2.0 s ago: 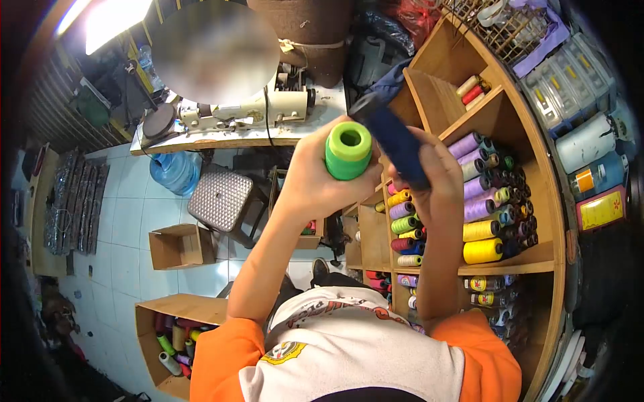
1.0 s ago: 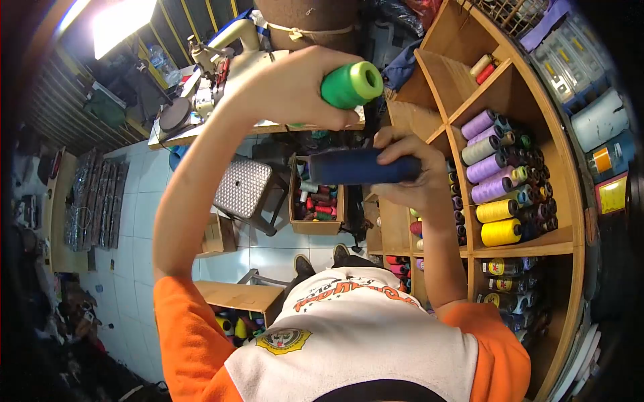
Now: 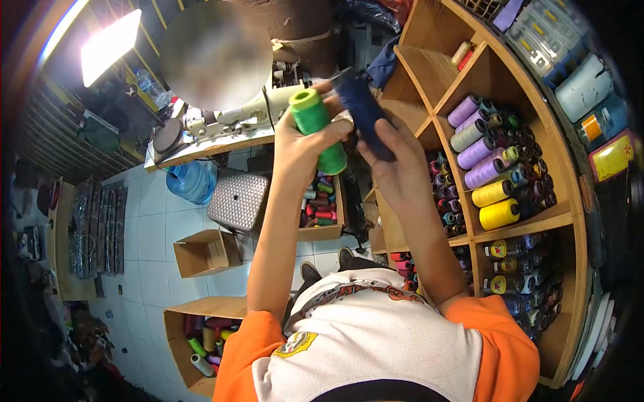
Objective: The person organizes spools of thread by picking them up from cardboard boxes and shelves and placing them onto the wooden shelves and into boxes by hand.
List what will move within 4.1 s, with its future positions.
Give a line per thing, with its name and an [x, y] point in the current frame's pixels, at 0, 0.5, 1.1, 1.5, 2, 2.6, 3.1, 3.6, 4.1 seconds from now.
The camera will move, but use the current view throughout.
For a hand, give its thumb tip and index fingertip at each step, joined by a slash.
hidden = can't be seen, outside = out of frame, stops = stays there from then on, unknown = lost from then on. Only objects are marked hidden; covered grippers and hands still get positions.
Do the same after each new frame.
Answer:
bright green thread spool: [318, 131] [318, 160] [339, 228] [337, 229] [351, 206] [386, 188] stops
navy thread spool: [364, 114] [337, 154] [377, 194] [392, 187] [373, 181] hidden hidden hidden hidden
dark brown thread spool: hidden hidden hidden hidden hidden [319, 196] [318, 198] [332, 201] [417, 200]
white thread spool: hidden hidden [303, 203] [303, 203] [303, 203] [303, 203] [305, 199] [304, 199] [362, 240]
red thread spool: hidden hidden [310, 207] [310, 207] [310, 207] [310, 207] [326, 218] [344, 230] [366, 244]
left hand: [346, 123]/[332, 95] [343, 167]/[329, 144] [349, 230]/[345, 229] [341, 233]/[340, 228] [356, 213]/[350, 200] [316, 221]/[311, 215] [314, 206]/[304, 200] [314, 207]/[303, 199] [363, 249]/[365, 240]
right hand: [382, 125]/[378, 111] [342, 184]/[352, 156] [380, 198]/[384, 199] [388, 191]/[396, 192] [353, 218]/[355, 215] [378, 193]/[383, 195] [323, 208]/[324, 199] [332, 209]/[337, 205] [418, 199]/[430, 203]

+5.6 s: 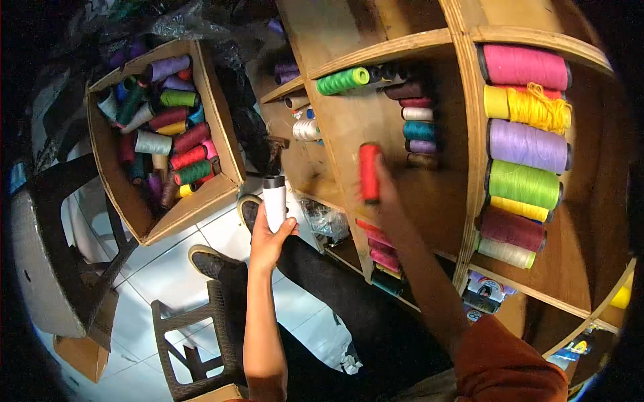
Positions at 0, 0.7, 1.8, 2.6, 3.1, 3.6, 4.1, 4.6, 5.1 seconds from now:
white thread spool: [275, 203] [271, 211] [420, 129] [412, 119] stops
red thread spool: [370, 173] [412, 104] stops
maroon thread spool: [191, 138] [191, 138] [191, 138] [191, 138] [184, 144] [170, 223] [169, 243] [165, 235] [209, 226]
dark green thread spool: [193, 173] [193, 173] [193, 173] [193, 173] [193, 173] [193, 173] [183, 185] [175, 244] [302, 176]
red thread spool: [188, 158] [188, 158] [188, 158] [188, 158] [188, 158] [188, 158] [181, 171] [180, 222] [219, 251]
left hand: [294, 219]/[279, 198] [290, 229]/[277, 206] [296, 224]/[259, 187] [256, 219]/[262, 204] [191, 228]/[196, 210] [162, 230]/[153, 223] [155, 240]/[161, 227] [175, 254]/[158, 222] [207, 245]/[206, 214]
right hand: [377, 159]/[364, 166] [411, 98]/[420, 109] [420, 130]/[426, 138] [294, 133]/[302, 121] [193, 149]/[187, 132] [183, 225]/[174, 207] [191, 194]/[174, 165] [167, 249]/[169, 199] [318, 161]/[316, 150]

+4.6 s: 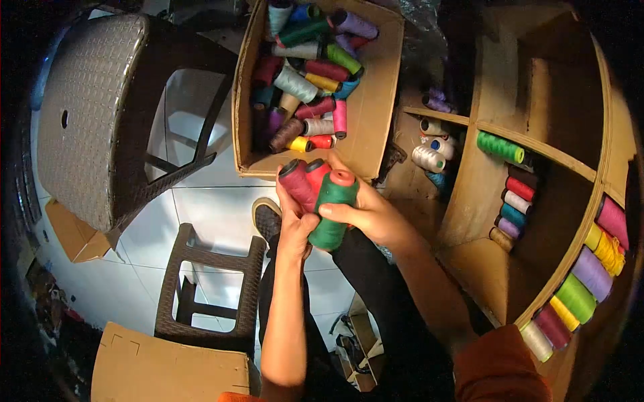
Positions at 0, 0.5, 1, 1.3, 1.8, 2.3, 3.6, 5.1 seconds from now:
maroon thread spool: [297, 185] [349, 204] [357, 207] [358, 208] [355, 194] [370, 209] [354, 207] [495, 242]
dark green thread spool: [333, 209] [468, 215] [506, 211] stops
red thread spool: [316, 181] [332, 230] [334, 233] [338, 233] [353, 225] [372, 240] [503, 224] [504, 225]
left hand: [317, 217]/[286, 165] [344, 223]/[343, 189] [348, 229]/[350, 195] [351, 228]/[354, 200] [365, 218]/[350, 188] [389, 249]/[365, 188] [360, 211]/[346, 182] unknown
right hand: [322, 209]/[329, 154] [487, 212]/[481, 200] [505, 210]/[514, 217] [508, 207]/[520, 219] [365, 270]/[378, 234] [375, 245]/[383, 215] [507, 223]/[510, 236] [507, 241]/[503, 249]

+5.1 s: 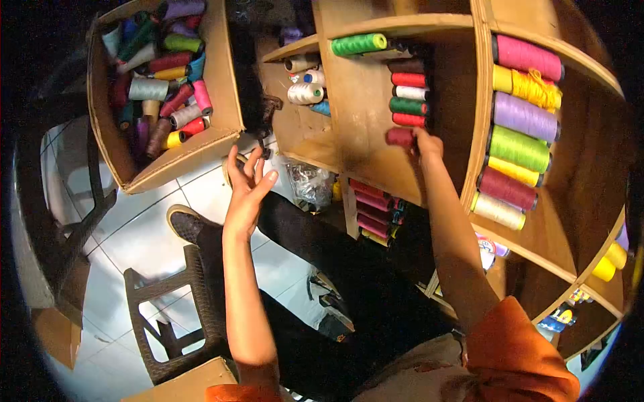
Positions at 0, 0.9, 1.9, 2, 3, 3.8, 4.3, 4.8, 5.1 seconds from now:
brown thread spool: [158, 139] [158, 139] [175, 191] [170, 192] [169, 211] [166, 217] [177, 214] [191, 207] [187, 207]
purple thread spool: [142, 134] [142, 134] [142, 134] [142, 134] [177, 182] [170, 192] [176, 181] [184, 169] [210, 174]
pale blue-grey thread spool: [149, 89] [149, 89] [149, 89] [149, 89] [149, 89] [154, 111] [184, 186] [234, 164] [378, 103]
maroon thread spool: [169, 62] [169, 62] [169, 62] [169, 62] [169, 62] [167, 92] [183, 132] [216, 199] [216, 200]
right hand: [416, 132]/[416, 142] [412, 120]/[434, 126] [139, 163]/[137, 164] [127, 152]/[128, 156] [130, 115]/[138, 106] [152, 128]/[159, 83] [203, 231]/[178, 185] [253, 210]/[219, 166] [370, 115]/[384, 100]

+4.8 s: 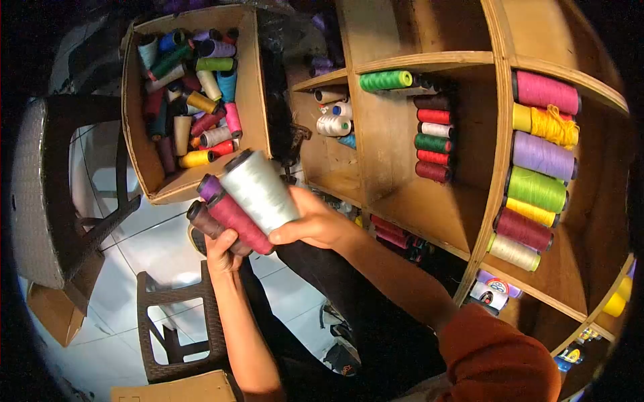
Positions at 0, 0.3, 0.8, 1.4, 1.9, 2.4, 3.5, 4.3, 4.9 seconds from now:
brown thread spool: [214, 226] [210, 227] [219, 223] [230, 218] [241, 217] [242, 219] [245, 213] [240, 215] [265, 222]
purple thread spool: [210, 188] [236, 197] [238, 190] [241, 181] [257, 197] [256, 200] [255, 196] [250, 198] [285, 211]
pale blue-grey thread spool: [260, 193] [402, 141] [425, 102] stops
maroon thread spool: [240, 223] [240, 224] [250, 220] [263, 216] [408, 177] [436, 142] [430, 130] [428, 118] [429, 118]
right hand: [274, 240]/[245, 194] [394, 154]/[408, 138] [422, 103]/[442, 97] [268, 213]/[275, 165] [393, 172]/[407, 164] [412, 143]/[408, 128] [443, 132]/[457, 131] [441, 113]/[447, 114] [286, 211]/[276, 184]

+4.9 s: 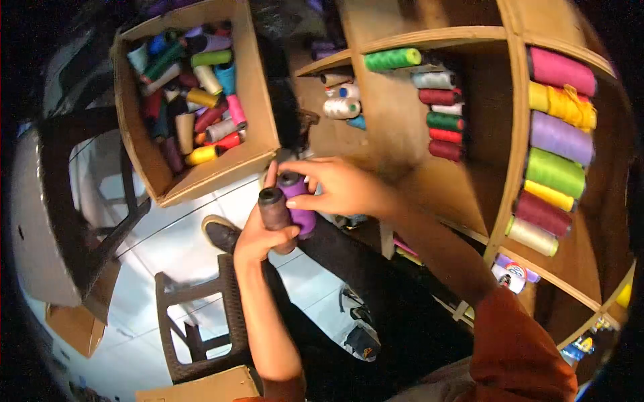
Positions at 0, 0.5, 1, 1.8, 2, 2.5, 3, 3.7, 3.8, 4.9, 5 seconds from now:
brown thread spool: [276, 218] [281, 213] [283, 220] [433, 151] [433, 144] [440, 139] [431, 135] [400, 120] [400, 120] hidden hidden
purple thread spool: [297, 203] [438, 110] [437, 112] [438, 112] [438, 112] [438, 112] [438, 112] [438, 112] [438, 112] hidden hidden
beige thread spool: [185, 133] [185, 133] [185, 133] [185, 133] [185, 133] [185, 133] [185, 122] [166, 154] [163, 155] hidden hidden
dark green thread spool: [164, 61] [164, 61] [164, 61] [164, 61] [164, 61] [164, 61] [164, 61] [162, 75] [163, 77] hidden hidden
light grey thread spool: [163, 78] [163, 78] [163, 78] [163, 78] [163, 78] [163, 78] [163, 78] [163, 78] [163, 78] [80, 345] hidden
left hand: [298, 234]/[276, 168] [297, 225]/[290, 177] [301, 223]/[289, 182] [307, 221]/[278, 168] [314, 219]/[283, 163] [181, 179]/[179, 169] [194, 131]/[180, 125] [166, 151]/[157, 142] [157, 155]/[155, 141] unknown
right hand: [297, 204]/[285, 177] [445, 111]/[459, 108] [440, 110]/[455, 113] [441, 149]/[451, 146] [441, 140]/[451, 142] [450, 136]/[457, 144] [406, 112]/[428, 97] [164, 80]/[156, 69] [171, 88]/[162, 74] unknown

